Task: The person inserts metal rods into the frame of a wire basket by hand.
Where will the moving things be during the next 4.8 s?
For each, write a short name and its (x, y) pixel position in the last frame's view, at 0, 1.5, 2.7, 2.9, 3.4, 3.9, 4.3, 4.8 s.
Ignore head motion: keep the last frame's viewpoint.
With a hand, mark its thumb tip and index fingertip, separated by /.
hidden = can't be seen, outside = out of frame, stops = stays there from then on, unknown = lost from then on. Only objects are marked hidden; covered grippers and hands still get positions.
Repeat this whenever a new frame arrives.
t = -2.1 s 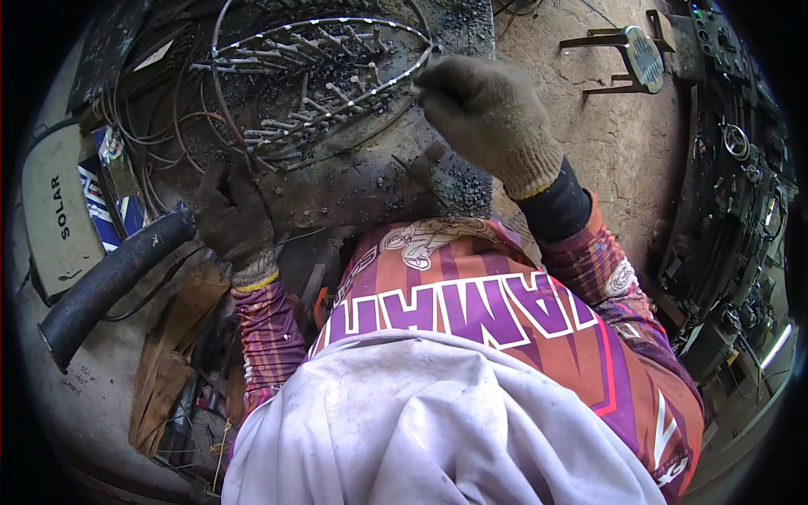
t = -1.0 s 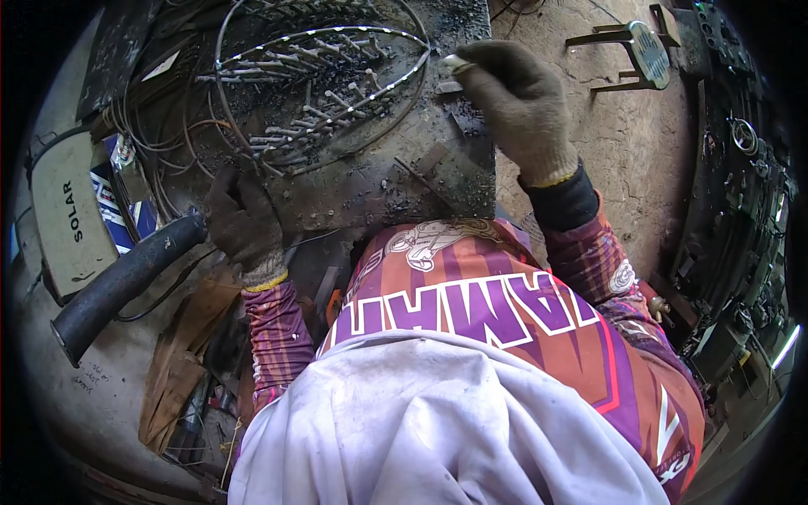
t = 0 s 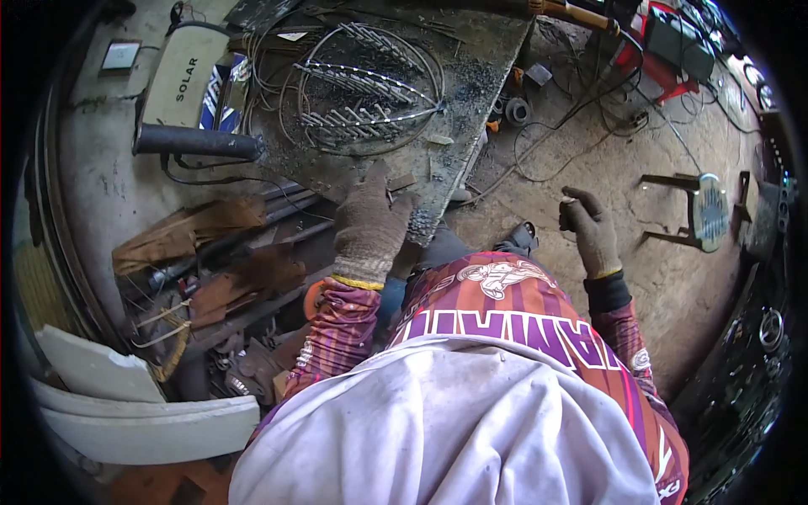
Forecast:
short white chalk piece: (567, 199) (464, 100) stops
flat grey-white chalk sliver: (438, 139) hidden (426, 85) (447, 56) (457, 49) (437, 42) (402, 27) (376, 20)
T-shaped metal rod and plate gauge: (396, 184) (376, 188) (369, 191) (333, 159) (320, 27) (337, 32) stops
left hand: (408, 197)/(379, 166) (382, 195)/(382, 191) (386, 202)/(381, 196) (341, 181)/(341, 179) (318, 33)/(317, 42) (337, 45)/(332, 44) (339, 41)/(330, 45) (342, 40)/(334, 47)
right hand: (570, 195)/(561, 188) (462, 152)/(456, 146) (440, 86)/(427, 85) (454, 66)/(438, 59) (464, 58)/(455, 52) (451, 48)/(439, 41) (413, 30)/(405, 27) (383, 25)/(380, 25)

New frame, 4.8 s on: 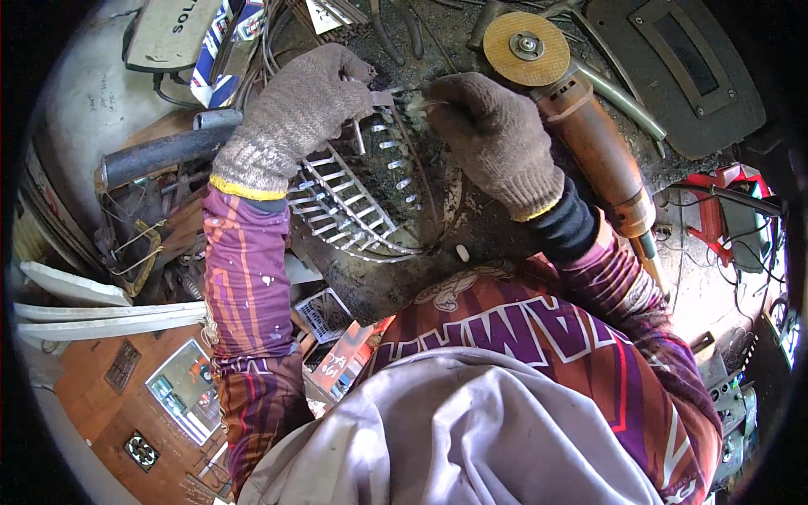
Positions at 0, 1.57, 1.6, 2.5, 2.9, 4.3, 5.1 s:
flat grey-white chalk sliver: (427, 105) (415, 120) (415, 120) (387, 110) hidden (421, 123) (451, 138)
T-shaped metal rod and plate gauge: (367, 101) (367, 105) (366, 105) (363, 102) (362, 104) (376, 115) (393, 140)
left hand: (370, 99)/(363, 83) (380, 101)/(362, 87) (378, 100)/(362, 87) (369, 102)/(361, 88) (365, 103)/(355, 86) (390, 116)/(368, 89) (400, 135)/(381, 107)
right hand: (434, 114)/(434, 96) (428, 123)/(427, 107) (428, 122)/(427, 105) (411, 114)/(395, 100) (453, 147)/(440, 128) (437, 128)/(430, 109) (471, 145)/(462, 124)

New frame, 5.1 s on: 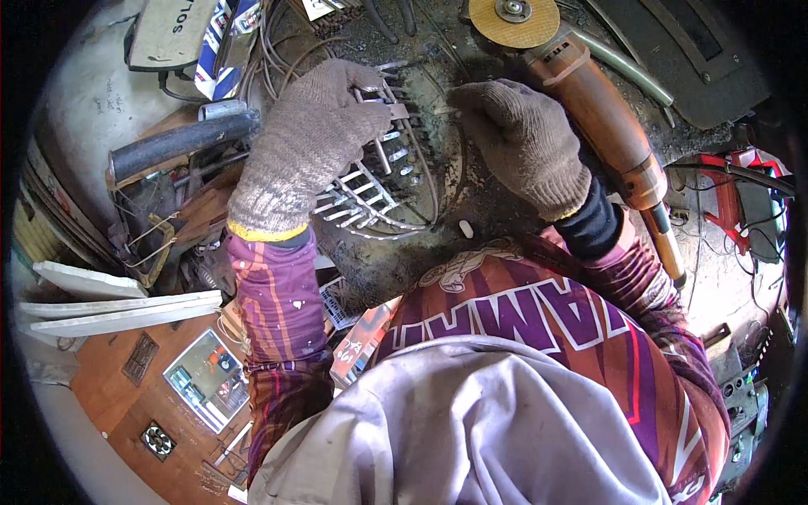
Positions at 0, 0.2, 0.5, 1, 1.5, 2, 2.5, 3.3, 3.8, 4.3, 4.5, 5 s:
flat grey-white chalk sliver: (446, 110) (438, 112) (411, 118) (452, 115) (433, 134) (443, 142) (453, 150) (423, 157) (464, 165) (433, 178) (426, 176) (465, 177)
T-shaped metal rod and plate gauge: (386, 115) (384, 114) (383, 115) (386, 125) (394, 130) (393, 132) (401, 157) (403, 154) (407, 172) (406, 171) (405, 172) (408, 194)
left hand: (391, 109)/(374, 84) (395, 109)/(368, 86) (390, 107)/(366, 84) (389, 126)/(374, 96) (405, 129)/(382, 110) (402, 132)/(379, 110) (415, 162)/(391, 140) (408, 155)/(389, 130) (416, 176)/(397, 153) (409, 177)/(391, 152) (416, 175)/(394, 147) (412, 196)/(400, 169)
right hand: (467, 116)/(456, 96) (460, 119)/(450, 101) (433, 120)/(418, 108) (470, 122)/(459, 103) (457, 141)/(442, 122) (466, 143)/(443, 123) (469, 158)/(464, 140) (454, 168)/(432, 148) (485, 182)/(471, 152) (468, 192)/(443, 170) (460, 191)/(435, 169) (490, 195)/(475, 165)

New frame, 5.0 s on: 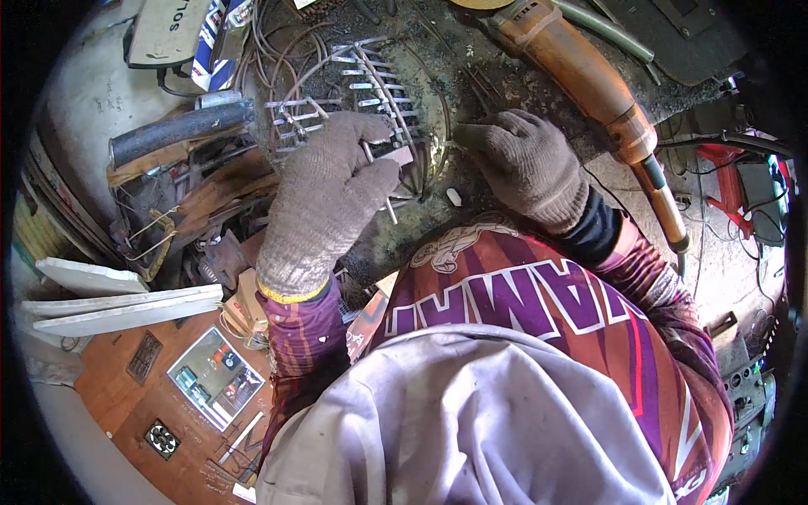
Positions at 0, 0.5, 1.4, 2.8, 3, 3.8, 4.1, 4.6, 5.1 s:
flat grey-white chalk sliver: (449, 145) (428, 154) hidden hidden hidden hidden hidden (481, 116) (486, 125)
T-shaped metal rod and plate gauge: (390, 160) (395, 160) (398, 190) (400, 205) (402, 205) (404, 201) (402, 204) (367, 265) (359, 255)
left hand: (394, 161)/(382, 137) (401, 162)/(389, 142) (395, 189)/(386, 162) (400, 194)/(393, 171) (404, 190)/(399, 166) (404, 188)/(399, 160) (404, 191)/(400, 163) (370, 258)/(369, 229) (372, 239)/(350, 214)
right hand: (477, 163)/(459, 132) (464, 170)/(439, 144) (480, 179)/(464, 148) (480, 195)/(471, 170) (477, 197)/(464, 173) (450, 201)/(431, 180) (464, 195)/(448, 180) (496, 137)/(497, 116) (466, 210)/(449, 182)

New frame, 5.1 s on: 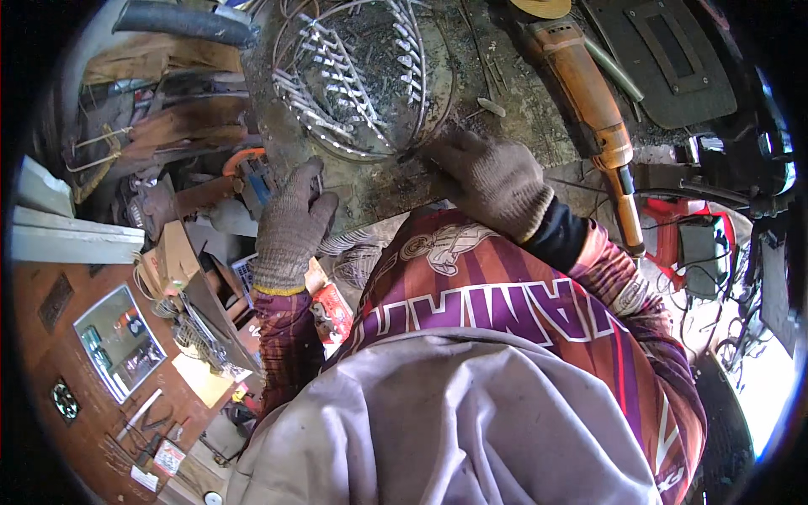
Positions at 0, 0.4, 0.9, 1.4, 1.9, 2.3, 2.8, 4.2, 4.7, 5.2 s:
short white chalk piece: (441, 158) (443, 155) (443, 147) (421, 143) (429, 142) (417, 139) (478, 142) (491, 23) (413, 6) (414, 18)
left hand: (331, 196)/(316, 165) (314, 186)/(295, 168) (284, 118)/(262, 119) (294, 118)/(267, 112) (294, 120)/(267, 111) (294, 118)/(267, 109) (293, 121)/(266, 112) (296, 117)/(265, 109) (285, 125)/(261, 119) (280, 135)/(261, 125)
right hand: (440, 184)/(430, 154) (444, 163)/(439, 148) (454, 155)/(449, 137) (433, 157)/(434, 143) (441, 153)/(442, 140) (433, 149)/(434, 139) (486, 152)/(488, 138) (494, 32)/(501, 19) (415, 11)/outside (423, 17)/(425, 20)

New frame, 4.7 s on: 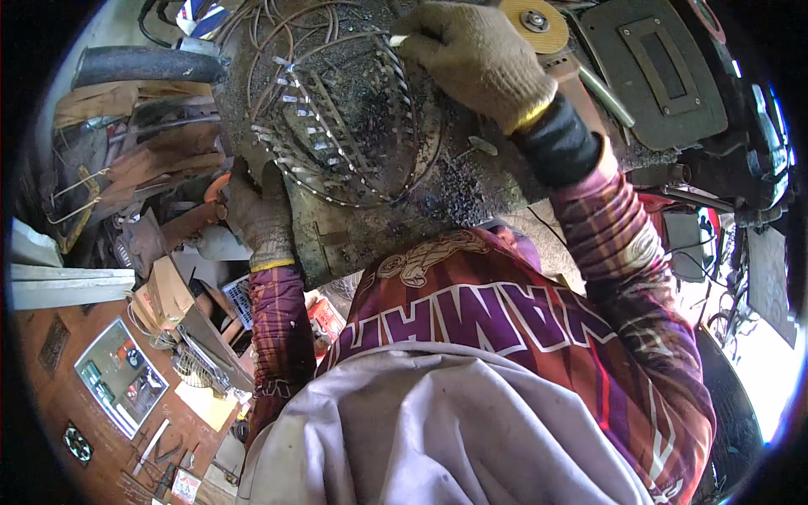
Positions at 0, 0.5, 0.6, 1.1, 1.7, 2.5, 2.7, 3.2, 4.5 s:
short white chalk piece: (398, 40) (396, 51) (399, 49) (407, 48) (405, 44) (413, 66) (401, 65) (406, 63) (420, 84)
right hand: (399, 45)/(401, 27) (406, 48)/(406, 47) (404, 50)/(407, 47) (411, 48)/(419, 43) (412, 48)/(421, 42) (421, 69)/(427, 68) (409, 67)/(413, 60) (415, 66)/(419, 59) (426, 88)/(429, 85)

